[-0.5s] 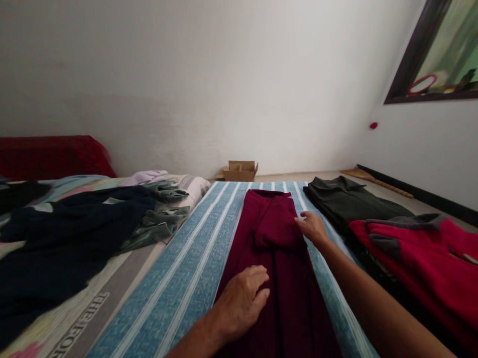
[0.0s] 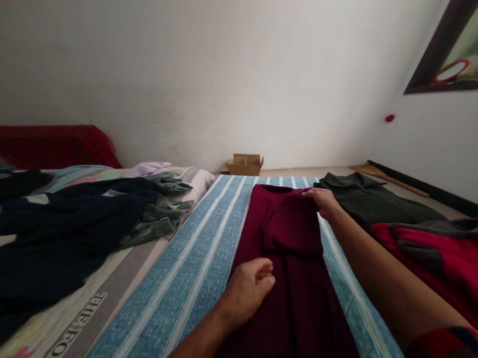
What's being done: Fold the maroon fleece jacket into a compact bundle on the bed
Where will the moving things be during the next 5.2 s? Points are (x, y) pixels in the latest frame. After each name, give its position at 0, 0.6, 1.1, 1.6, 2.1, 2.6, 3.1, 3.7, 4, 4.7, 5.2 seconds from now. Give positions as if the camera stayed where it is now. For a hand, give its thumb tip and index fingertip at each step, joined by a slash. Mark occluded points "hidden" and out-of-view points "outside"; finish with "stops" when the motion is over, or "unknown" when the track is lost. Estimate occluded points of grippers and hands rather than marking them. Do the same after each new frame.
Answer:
maroon fleece jacket: (285, 261) (287, 283) (291, 282) (291, 295) (295, 317) (301, 332) (296, 322) (295, 331) (297, 338) outside (343, 316)
left hand: (275, 279)/(277, 266) (270, 247)/(270, 250) (278, 240)/(277, 235) (277, 242)/(273, 234) (277, 242)/(272, 234) (277, 244)/(275, 229) outside outside outside unknown
right hand: (302, 194)/(309, 193) outside outside outside outside outside outside outside outside unknown

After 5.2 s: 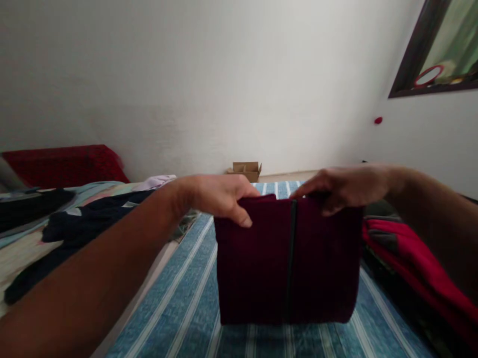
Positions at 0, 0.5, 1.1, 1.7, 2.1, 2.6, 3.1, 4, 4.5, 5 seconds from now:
maroon fleece jacket: (288, 259) (278, 248) (274, 244) (274, 239) (274, 241) stops
left hand: (246, 217)/(251, 210) (257, 204)/(256, 202) (247, 206)/(250, 205) (251, 203)/(249, 204) (247, 201)/(245, 203) (246, 203)/(246, 203) (250, 208)/(243, 209) (251, 210)/(249, 208) (254, 210)/(251, 206) (254, 213)/(248, 212)
right hand: (327, 219)/(294, 214) (288, 206)/(280, 203) (292, 197)/(291, 198) (293, 200)/(296, 201) (291, 201)/(292, 203) (290, 203)/(292, 204) (289, 201)/(293, 199) (290, 209)/(289, 208) stops

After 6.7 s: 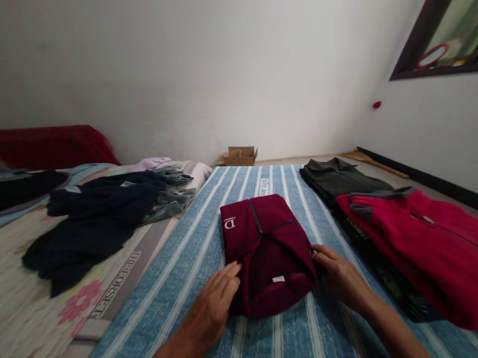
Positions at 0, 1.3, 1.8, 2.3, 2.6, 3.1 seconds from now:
maroon fleece jacket: (267, 252) (271, 249) (272, 248) (288, 260) (288, 256) (287, 250)
left hand: (225, 299)/(245, 285) (251, 200)/(245, 205) unknown
right hand: (323, 272)/(307, 267) (300, 267)/(300, 258) (285, 189)/(284, 187) (276, 202)/(272, 200) (281, 212)/(275, 210) (291, 285)/(283, 270)

